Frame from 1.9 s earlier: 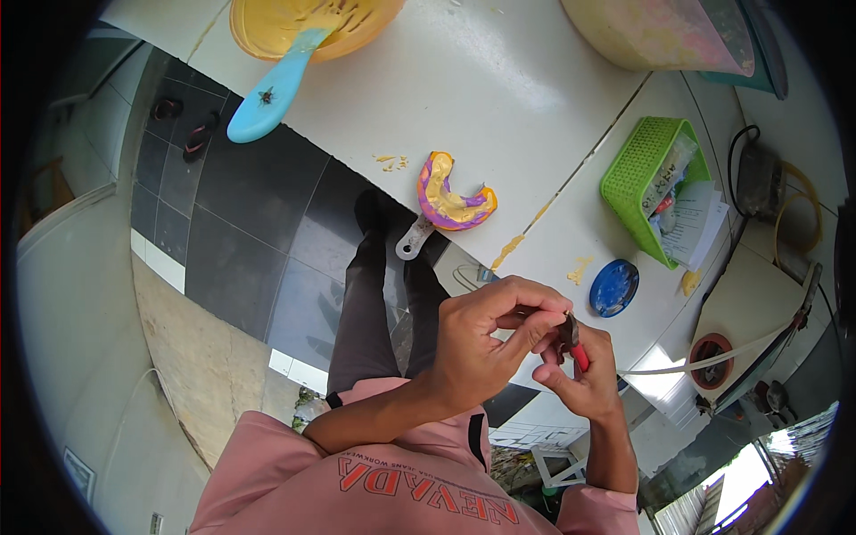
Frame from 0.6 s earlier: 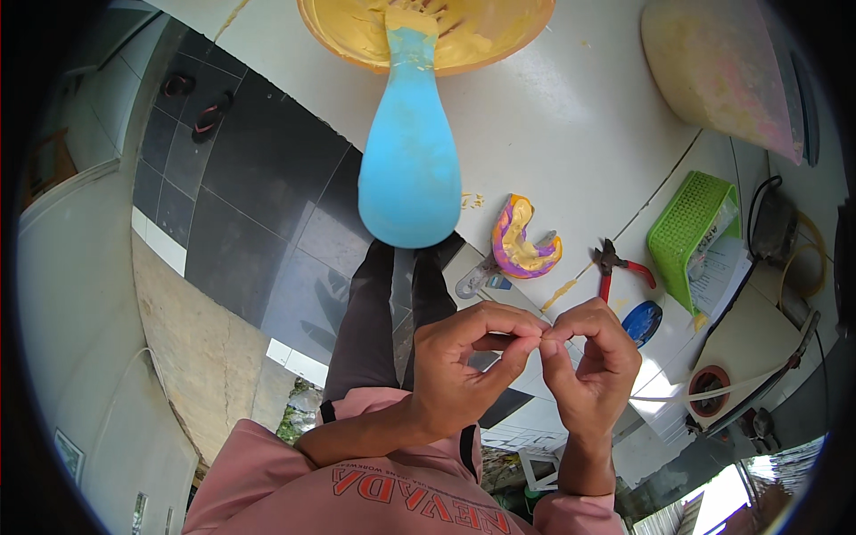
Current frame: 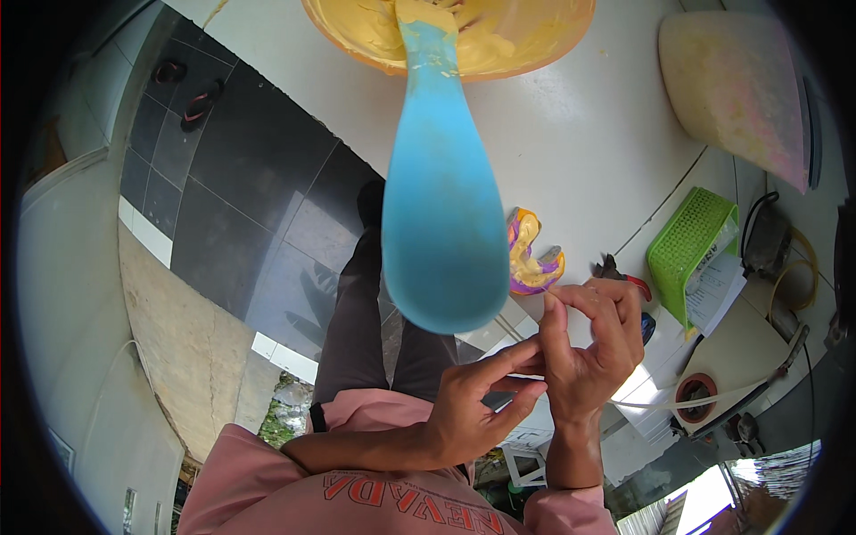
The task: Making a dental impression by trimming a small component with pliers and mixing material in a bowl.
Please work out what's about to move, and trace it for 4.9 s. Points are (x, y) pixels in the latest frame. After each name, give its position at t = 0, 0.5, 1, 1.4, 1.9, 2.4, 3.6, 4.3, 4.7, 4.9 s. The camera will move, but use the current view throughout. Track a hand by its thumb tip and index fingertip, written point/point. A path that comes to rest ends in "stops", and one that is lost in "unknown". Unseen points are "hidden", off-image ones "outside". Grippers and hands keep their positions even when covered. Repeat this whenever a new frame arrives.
left hand: (536, 387)/(540, 336) (525, 381)/(526, 328) (519, 380)/(524, 332) (516, 381)/(522, 335) (522, 386)/(528, 341) (525, 384)/(532, 336) (540, 402)/(560, 361) (674, 345)/(684, 304) (656, 288)/(665, 251) (649, 283)/(674, 241)
right hand: (546, 303)/(560, 289) (534, 292)/(544, 278) (533, 293)/(543, 280) (532, 295)/(543, 281) (529, 304)/(542, 287) (528, 301)/(539, 279) (610, 360)/(615, 364) (713, 302)/(732, 286) (699, 303)/(711, 279) (703, 301)/(713, 276)

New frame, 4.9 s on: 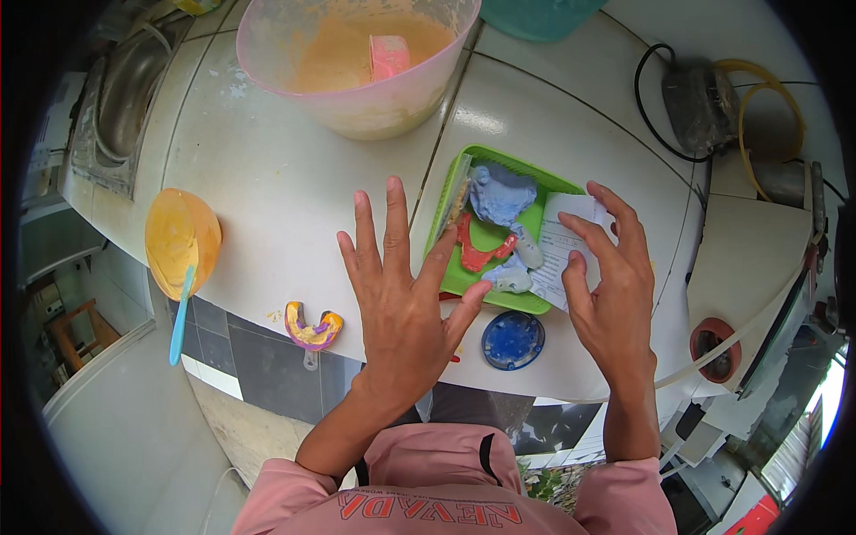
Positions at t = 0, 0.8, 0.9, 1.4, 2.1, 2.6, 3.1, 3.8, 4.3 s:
clear zip bag with dental piece: (457, 201) (457, 201) (457, 201) (453, 204) (461, 214) (462, 222) (504, 281) (465, 370) (422, 406)
left hand: (472, 286)/(457, 235) (470, 291)/(461, 245) (469, 290)/(458, 244) (472, 290)/(448, 227) (468, 286)/(450, 228) (470, 231)/(429, 147) (495, 243)/(503, 214) (482, 341)/(469, 323) (426, 380)/(428, 363)
right hand: (582, 258)/(574, 224) (569, 235)/(569, 200) (568, 234)/(567, 202) (493, 185)/(499, 162) (498, 181)/(497, 169) (554, 209)/(556, 175) (546, 230)/(539, 191) (560, 383)/(570, 309) (462, 381)/(478, 358)

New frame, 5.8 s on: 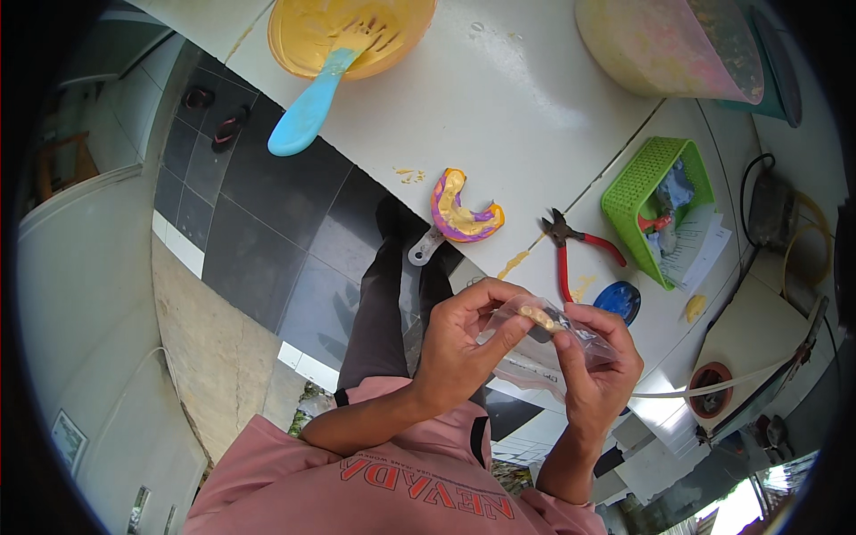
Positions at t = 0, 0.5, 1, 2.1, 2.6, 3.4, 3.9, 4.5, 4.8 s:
red-handled cutting pliers: (566, 237) (566, 237) (566, 237) (566, 237) (566, 237) (566, 237) (563, 238) (609, 316) (603, 343)
clear zip bag with dental piece: (540, 345) (540, 346) (544, 343) (694, 253) (672, 241) stops
round blue wire spool: (617, 304) (617, 304) (617, 304) (617, 304) (617, 304) (546, 355) (499, 347) (557, 302) (570, 285)
left hand: (530, 322)/(533, 303) (528, 323)/(531, 303) (526, 327)/(533, 305) (530, 360)/(542, 324) (561, 351)/(576, 322) (533, 362)/(542, 327) (481, 348)/(473, 304) (538, 315)/(537, 277) (534, 307)/(532, 255)
right hand: (554, 336)/(570, 309) (554, 337)/(570, 308) (558, 335)/(570, 305) (760, 269)/(767, 250) (626, 329)/(639, 322) (524, 385)/(561, 336) (553, 305)/(587, 237) (600, 343)/(619, 305) (615, 365)/(584, 341)

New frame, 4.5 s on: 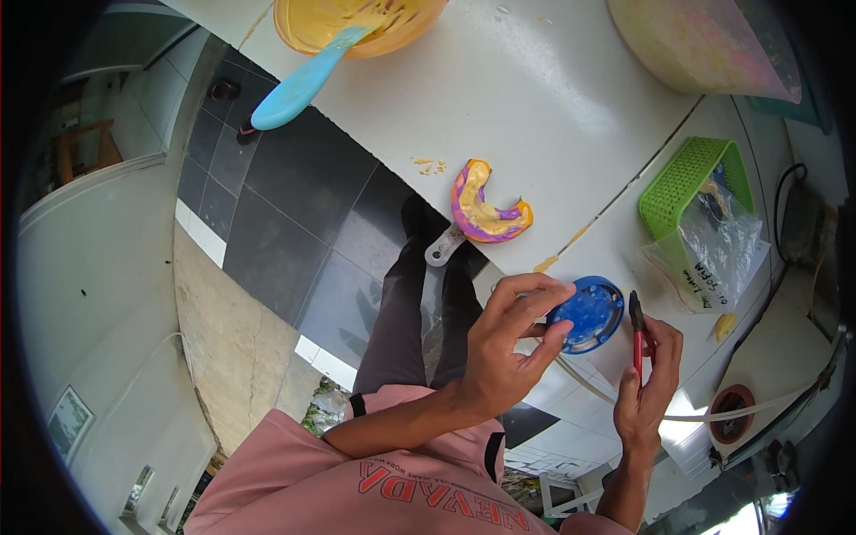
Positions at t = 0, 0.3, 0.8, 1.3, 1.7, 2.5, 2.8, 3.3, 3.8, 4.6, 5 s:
red-handled cutting pliers: (639, 332) (630, 362) (562, 338) (560, 327) (564, 326) (595, 337) (605, 342) (604, 358) (603, 371) (617, 368) (658, 372)
round blue wire spool: (586, 314) (596, 295) (604, 283) stops
small wire piece: hidden hidden (538, 301) (540, 298) (550, 300) (582, 303) (592, 308) (593, 330) (591, 346) (583, 341) (599, 351)
left hand: (563, 327)/(565, 285) (560, 317)/(561, 261) (522, 314)/(518, 293) (530, 307)/(529, 296) (539, 310)/(537, 298) (577, 316)/(572, 305) (571, 317)/(568, 310) (575, 334)/(582, 324) (581, 349)/(585, 340) (575, 342)/(577, 333) (592, 349)/(595, 340)
right hand: (627, 360)/(648, 320) (641, 385)/(610, 356) (562, 358)/(551, 344) (566, 349)/(558, 336) (572, 344)/(559, 338) (566, 345)/(580, 343) (573, 347)/(590, 345) (579, 359)/(595, 352) (571, 369)/(595, 363) (570, 389)/(592, 357) (640, 366)/(635, 367)

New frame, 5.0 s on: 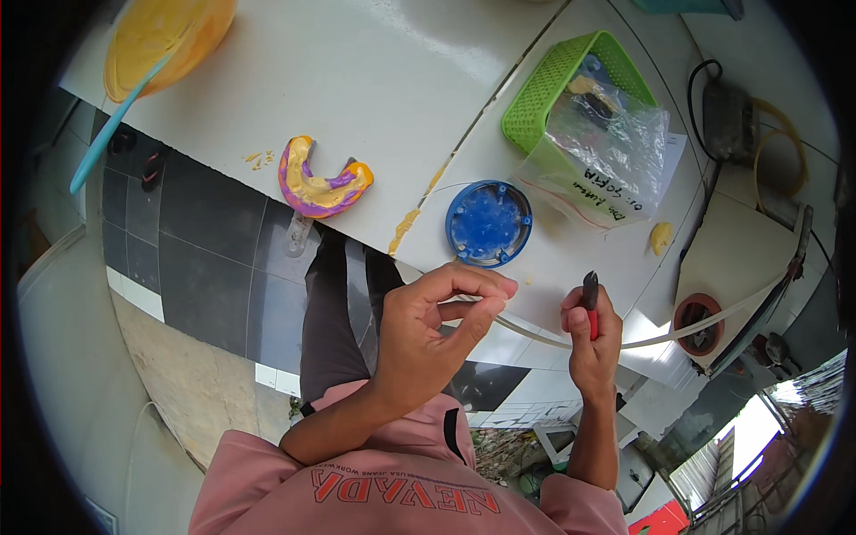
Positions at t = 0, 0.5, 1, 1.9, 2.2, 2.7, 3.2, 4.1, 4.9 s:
red-handled cutting pliers: (590, 305) (592, 264) stops
orange mixing bowl: (167, 37) (167, 37) (167, 37) (167, 37) (167, 37) (167, 37) (167, 37) (167, 37) (213, 25)
light blue spatula: (116, 120) (116, 120) (116, 120) (116, 120) (116, 120) (116, 120) (116, 120) (116, 120) (170, 70)
small wire piece: (507, 300) hidden hidden (450, 319) (439, 290) (424, 197) (421, 196) hidden hidden
left hand: (498, 300)/(499, 289) (493, 303)/(506, 292) (500, 317)/(515, 306) (436, 324)/(438, 314) (420, 309)/(428, 288) (451, 339)/(442, 254) (453, 340)/(442, 256) (452, 339)/(446, 260) (189, 75)/(266, 42)
right hand: (570, 303)/(568, 305) (614, 258)/(621, 249) (616, 243)/(622, 240) (445, 320)/(456, 310) (430, 285)/(447, 276) (433, 202)/(436, 191) (432, 200)/(432, 187) (441, 205)/(442, 185) (175, 113)/(214, 74)

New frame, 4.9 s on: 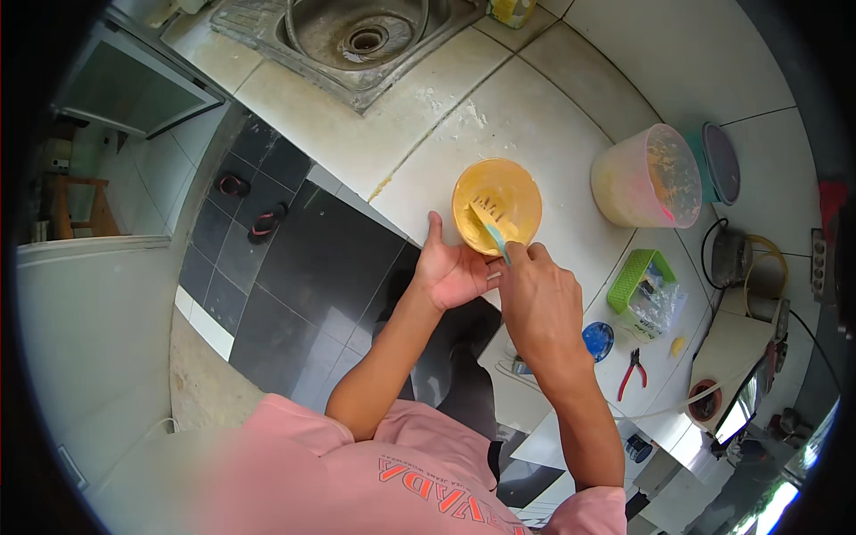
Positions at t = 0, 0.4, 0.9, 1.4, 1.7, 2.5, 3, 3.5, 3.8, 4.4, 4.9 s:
orange mixing bowl: (496, 206) (496, 206) (502, 218) (496, 254) (511, 260) (493, 321) (493, 380) (475, 377) stops
light blue spatula: (496, 237) (508, 250) (501, 274) (470, 318) (472, 327) (501, 388) (580, 351) (563, 331) stops
left hand: (438, 209)/(500, 217) (456, 174)/(499, 188) (467, 175)/(511, 193) (454, 204)/(485, 215) (459, 222)/(492, 222) (440, 279)/(475, 277) (451, 344)/(491, 341) (436, 343)/(475, 333) (433, 348)/(472, 337) (443, 354)/(475, 347) (440, 354)/(475, 346)
right hand: (498, 263)/(522, 254) (530, 286)/(530, 266) (506, 317)/(515, 281) (476, 354)/(474, 329) (464, 367)/(487, 342) (526, 408)/(514, 396) (581, 375)/(581, 362) (575, 350)/(575, 334) stops

